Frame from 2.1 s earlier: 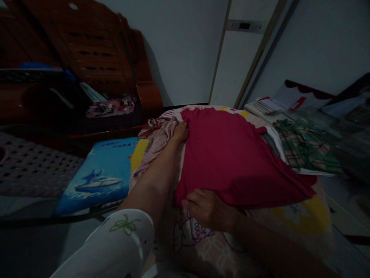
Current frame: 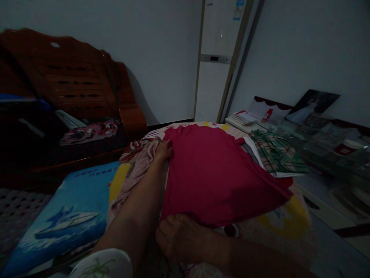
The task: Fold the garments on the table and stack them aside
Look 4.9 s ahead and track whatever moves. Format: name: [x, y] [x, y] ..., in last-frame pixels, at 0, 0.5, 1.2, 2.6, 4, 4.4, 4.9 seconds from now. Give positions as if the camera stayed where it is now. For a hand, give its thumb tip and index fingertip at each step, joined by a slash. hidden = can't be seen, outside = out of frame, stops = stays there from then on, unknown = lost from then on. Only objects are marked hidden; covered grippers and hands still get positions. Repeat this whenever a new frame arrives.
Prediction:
magenta T-shirt: [212, 175] [211, 175] [224, 173] [228, 169] [228, 167] stops
left hand: [171, 148]/[170, 141] [170, 148]/[174, 143] [193, 133]/[192, 129] [219, 198]/[219, 201] [227, 232]/[238, 210] [228, 238]/[239, 211] [222, 205]/[226, 199]
right hand: [162, 245]/[163, 241] [164, 239]/[163, 237] [208, 217]/[197, 217] [215, 164]/[212, 166] [203, 155]/[204, 148] [201, 168]/[202, 157] [217, 171]/[213, 171]

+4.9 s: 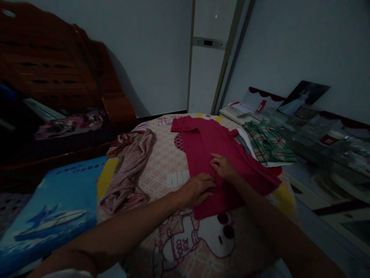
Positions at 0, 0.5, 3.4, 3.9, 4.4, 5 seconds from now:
magenta T-shirt: [220, 160] [220, 160] [207, 162] [205, 168] [205, 168] [199, 167]
left hand: [215, 196]/[219, 191] [209, 197]/[212, 193] [172, 139]/[173, 134] [187, 148]/[184, 141] [215, 156]/[213, 147] [212, 159]/[214, 151]
right hand: [211, 164]/[207, 163] [212, 170]/[213, 171] [174, 221]/[170, 224] [199, 184]/[197, 170] [212, 176]/[207, 172] [247, 176]/[247, 178]

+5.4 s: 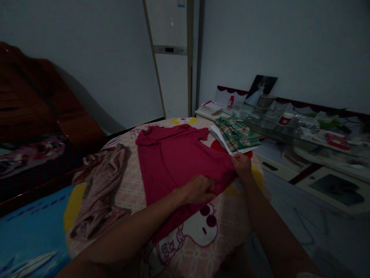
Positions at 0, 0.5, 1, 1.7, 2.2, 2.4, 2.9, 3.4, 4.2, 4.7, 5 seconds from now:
magenta T-shirt: [177, 170] [178, 169] [178, 168] [180, 168] [181, 169] [181, 169] [183, 169] [188, 168] stops
left hand: [213, 194]/[210, 192] [210, 196]/[212, 199] [214, 206]/[212, 198] [201, 206]/[203, 204] [196, 208]/[202, 209] [197, 210]/[202, 211] [197, 177]/[199, 164] [156, 151]/[157, 146] [162, 148]/[157, 145] [152, 140]/[153, 140] [160, 144]/[160, 143]
right hand: [232, 157]/[232, 160] [237, 154]/[237, 155] [237, 161]/[236, 160] [233, 165]/[231, 163] [247, 159]/[245, 158] [249, 162]/[246, 161] [203, 165]/[200, 159] [172, 196]/[170, 199] [175, 198]/[183, 198] [175, 193]/[180, 187] [185, 191]/[182, 182]

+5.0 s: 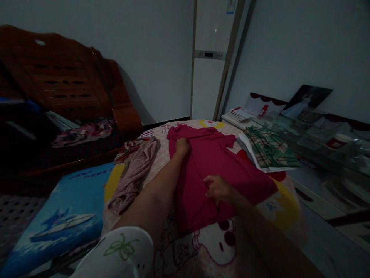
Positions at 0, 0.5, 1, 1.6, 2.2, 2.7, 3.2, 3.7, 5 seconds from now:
magenta T-shirt: [210, 170] [212, 169] [211, 172] [211, 176] [211, 179] [213, 174] [212, 170] [210, 172] [203, 177]
left hand: [186, 142]/[186, 142] [175, 156]/[177, 155] [199, 209]/[198, 212] [187, 210]/[196, 186] [176, 220]/[190, 202] [167, 162]/[168, 155] unknown
right hand: [206, 197]/[203, 185] [204, 188]/[202, 189] [209, 206]/[205, 192] [198, 190]/[200, 182] [207, 203]/[207, 199] [180, 214]/[178, 211] [179, 214]/[167, 216] [177, 212]/[169, 216] [203, 181]/[200, 184]

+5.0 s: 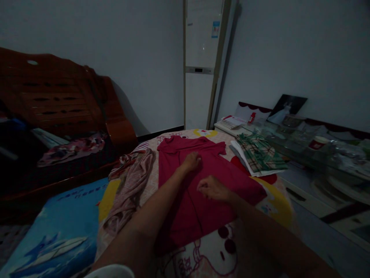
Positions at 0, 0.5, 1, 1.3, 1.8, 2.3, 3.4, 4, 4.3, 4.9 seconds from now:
left hand: [198, 160]/[199, 155] [206, 168]/[205, 160] stops
right hand: [200, 189]/[198, 193] [227, 155]/[227, 152] [220, 144]/[220, 145] [214, 149]/[214, 149] [216, 150]/[218, 152] [218, 135]/[217, 129] [233, 159]/[230, 159] [207, 151]/[207, 146] [204, 151]/[205, 146] [250, 174]/[251, 177]

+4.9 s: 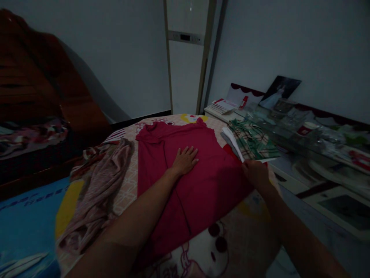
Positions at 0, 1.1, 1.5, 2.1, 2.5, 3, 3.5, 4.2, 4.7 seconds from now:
magenta T-shirt: [187, 179] [182, 169] [182, 168] [182, 165] [184, 166] [185, 167] [185, 171] [180, 178] [181, 180]
left hand: [198, 159]/[197, 150] [230, 204]/[230, 203] [228, 199]/[229, 200] [228, 195]/[229, 199] [229, 198]/[232, 202] [231, 202]/[240, 198] [232, 205]/[241, 196] [205, 179]/[208, 180] [207, 186]/[209, 186]
right hand: [242, 163]/[243, 166] [253, 180]/[248, 173] [246, 189]/[240, 176] [235, 189]/[235, 178] [258, 178]/[254, 175] [257, 177]/[252, 175] [249, 173]/[247, 175] [204, 187]/[203, 189] [208, 138]/[210, 137]

